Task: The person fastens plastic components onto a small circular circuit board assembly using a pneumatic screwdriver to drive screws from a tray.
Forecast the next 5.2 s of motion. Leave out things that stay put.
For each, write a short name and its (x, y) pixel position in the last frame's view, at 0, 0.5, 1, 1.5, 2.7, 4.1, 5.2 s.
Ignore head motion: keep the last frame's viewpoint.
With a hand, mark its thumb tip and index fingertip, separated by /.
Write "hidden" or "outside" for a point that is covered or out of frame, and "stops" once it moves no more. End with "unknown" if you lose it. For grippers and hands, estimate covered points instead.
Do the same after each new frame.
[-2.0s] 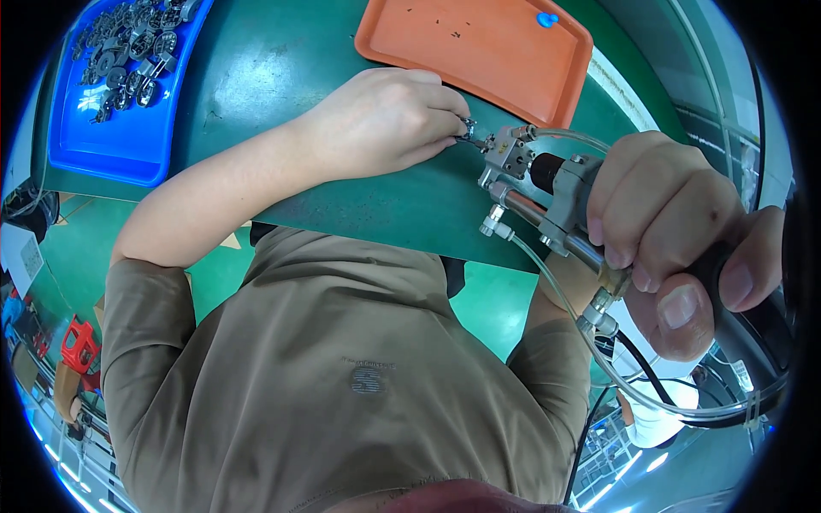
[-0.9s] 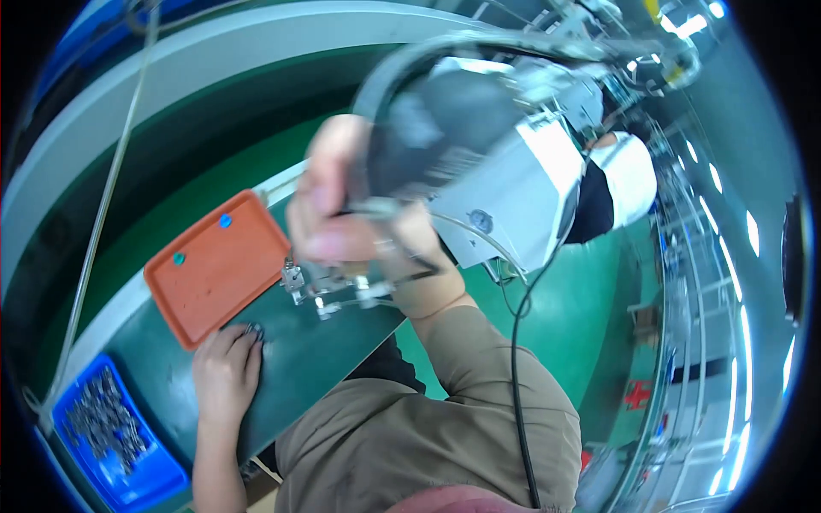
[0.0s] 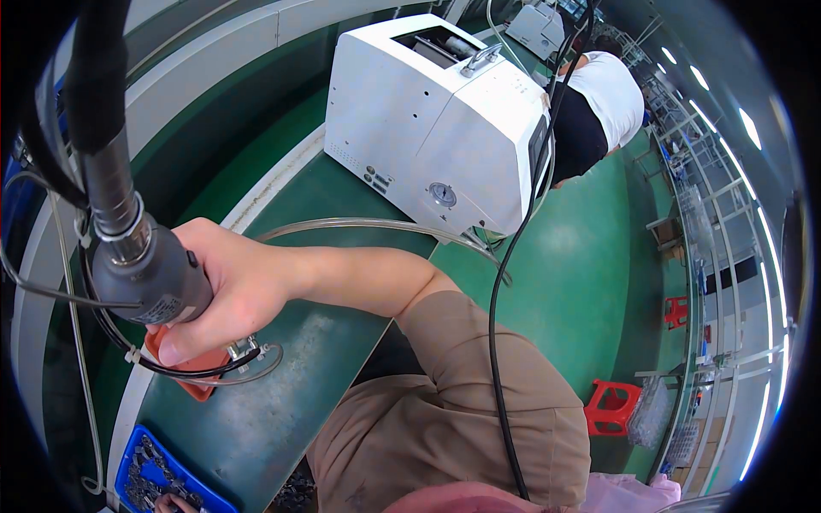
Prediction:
pneumatic screwdriver: (156, 276) (134, 296) (122, 326) (133, 317) (218, 300) (195, 360) (199, 385)
left hand: (167, 491)/(169, 494) (184, 433)/(170, 426) (189, 400)/(184, 393) (188, 395)/(180, 390) (90, 452)/(82, 448) (273, 382)/(264, 380) (262, 374)/(255, 371)
right hand: (173, 363)/(145, 317) (164, 373)/(127, 322) (165, 395)/(143, 361) (170, 394)/(138, 355) (216, 356)/(196, 313) (203, 359)/(164, 337) (209, 388)/(170, 385)

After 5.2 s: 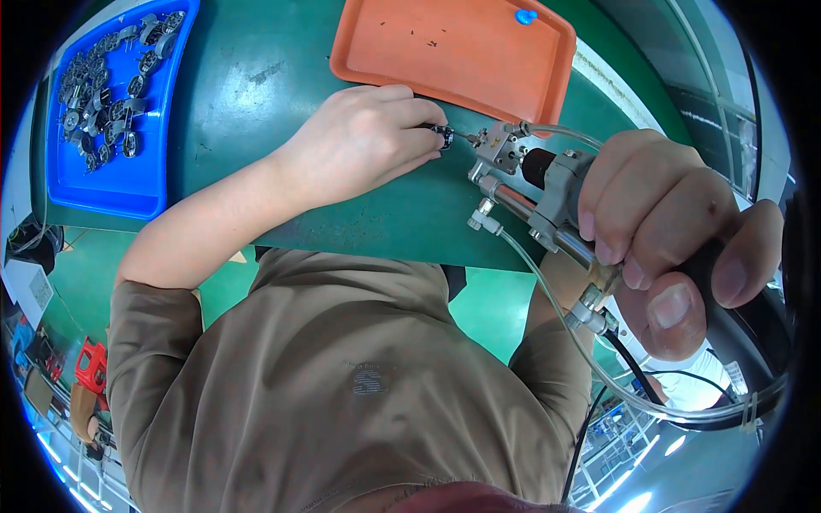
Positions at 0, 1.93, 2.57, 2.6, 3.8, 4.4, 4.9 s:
pneumatic screwdriver: (622, 231) (584, 239) (650, 291) (637, 297) (705, 314) (724, 370) (724, 339)
right hand: (658, 309)/(726, 298) (630, 390)/(694, 359) (578, 280)/(660, 264) (571, 275)/(651, 258) unknown

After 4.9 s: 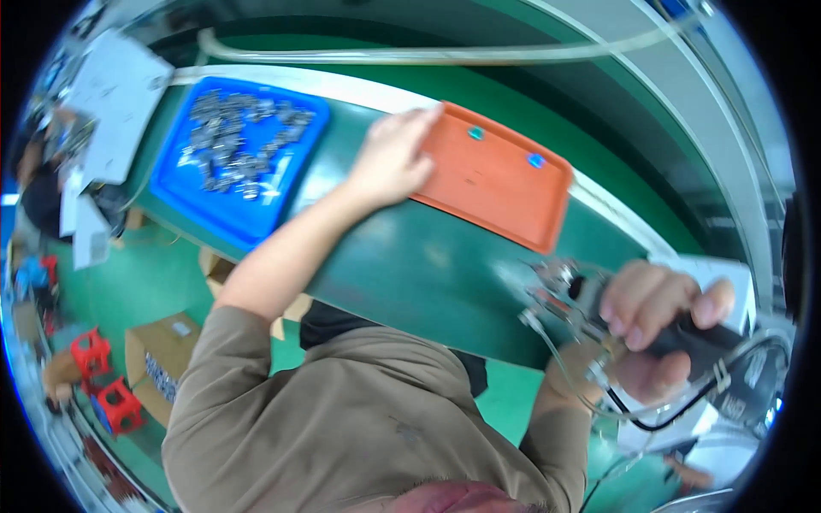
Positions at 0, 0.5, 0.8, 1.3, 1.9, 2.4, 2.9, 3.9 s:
pneumatic screwdriver: (654, 327) (645, 342) (621, 312) (629, 315) (624, 307) (639, 339) (650, 312) (573, 289)
left hand: (423, 155)/(436, 107) (344, 123)/(352, 84) (254, 144)/(251, 114) (234, 134)/(234, 104) (225, 39)/(222, 22) (205, 58)/(208, 42) (286, 40)/(282, 31) (451, 263)/(456, 255)
right hand: (659, 400)/(707, 307) (659, 393)/(689, 313) (651, 364)/(672, 282) (654, 365)/(672, 294) (628, 385)/(665, 309) (605, 398)/(656, 327) (642, 351)/(684, 269) (585, 346)/(616, 299)

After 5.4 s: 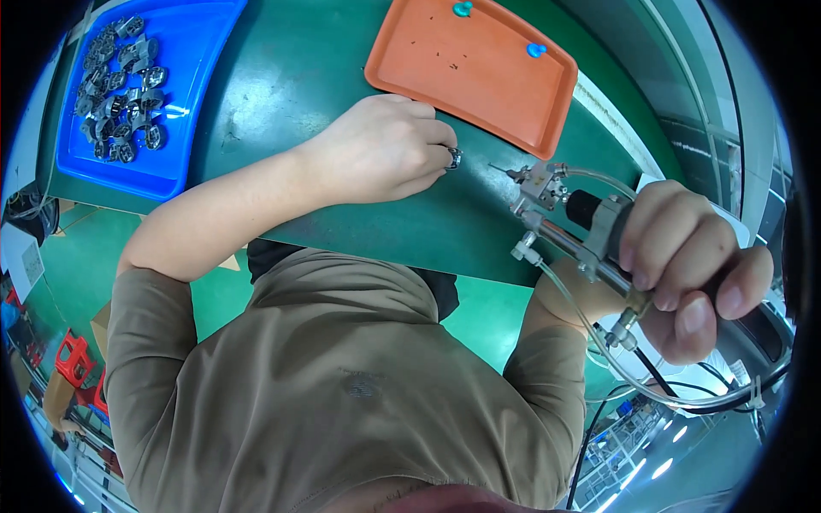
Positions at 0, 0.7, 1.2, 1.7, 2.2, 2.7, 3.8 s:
pneumatic screwdriver: (654, 256) (648, 241) (656, 255) (651, 249) (596, 251) (573, 249) (622, 300)
small circular circuit board assembly: (453, 158) (453, 156) (447, 168) (447, 167) (441, 170) (445, 168) (456, 182)
left hand: (432, 169)/(436, 160) (433, 165)/(438, 155) (425, 184)/(424, 170) (446, 175)/(449, 159) (424, 176)/(456, 154) (425, 176)/(457, 153) (437, 180)/(470, 163)
right hand: (685, 317)/(722, 309) (700, 332)/(735, 282) (710, 370)/(748, 300) (716, 380)/(744, 313) (657, 378)/(697, 311) (621, 387)/(666, 334) (571, 326)/(636, 301)

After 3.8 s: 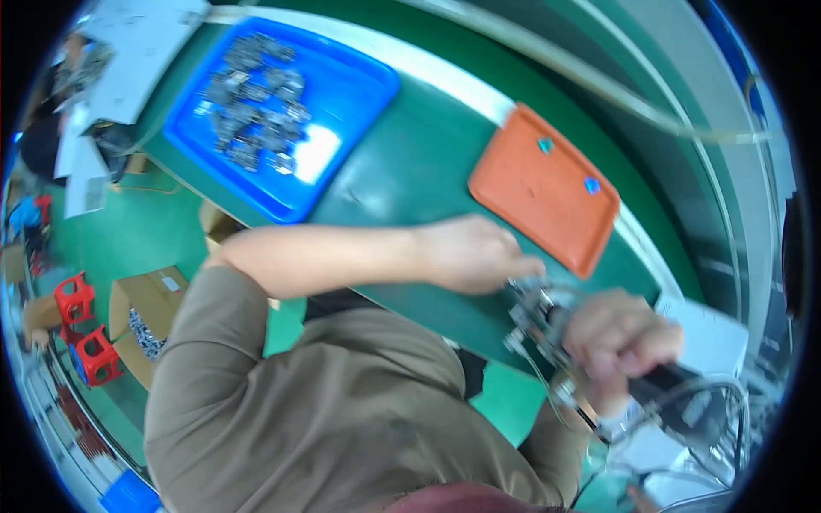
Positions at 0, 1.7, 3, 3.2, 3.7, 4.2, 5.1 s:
pneumatic screwdriver: (622, 359) (663, 343) (628, 315) (625, 313) (619, 313) (615, 312) (649, 338)
left hand: (501, 277)/(529, 270) (369, 30)/(375, 8) (501, 269)/(506, 262) stops
right hand: (590, 373)/(631, 361) (682, 393)/(707, 370) (627, 355)/(667, 343) (628, 352)/(668, 342) (625, 359)/(665, 342) (622, 370)/(659, 343) (667, 383)/(698, 359)

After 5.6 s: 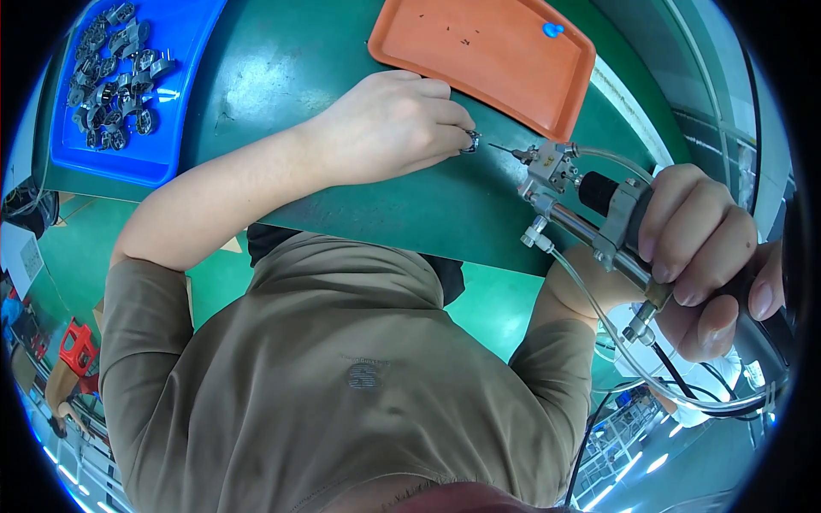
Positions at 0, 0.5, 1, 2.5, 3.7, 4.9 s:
pneumatic screwdriver: (667, 250) (623, 243) (619, 239) (716, 329) (676, 277) (660, 267)
right hand: (710, 326)/(754, 295) (654, 351)/(714, 331) (633, 317)/(705, 303) (664, 295)/(720, 292) (691, 384)/(738, 362) (671, 391)/(724, 365)

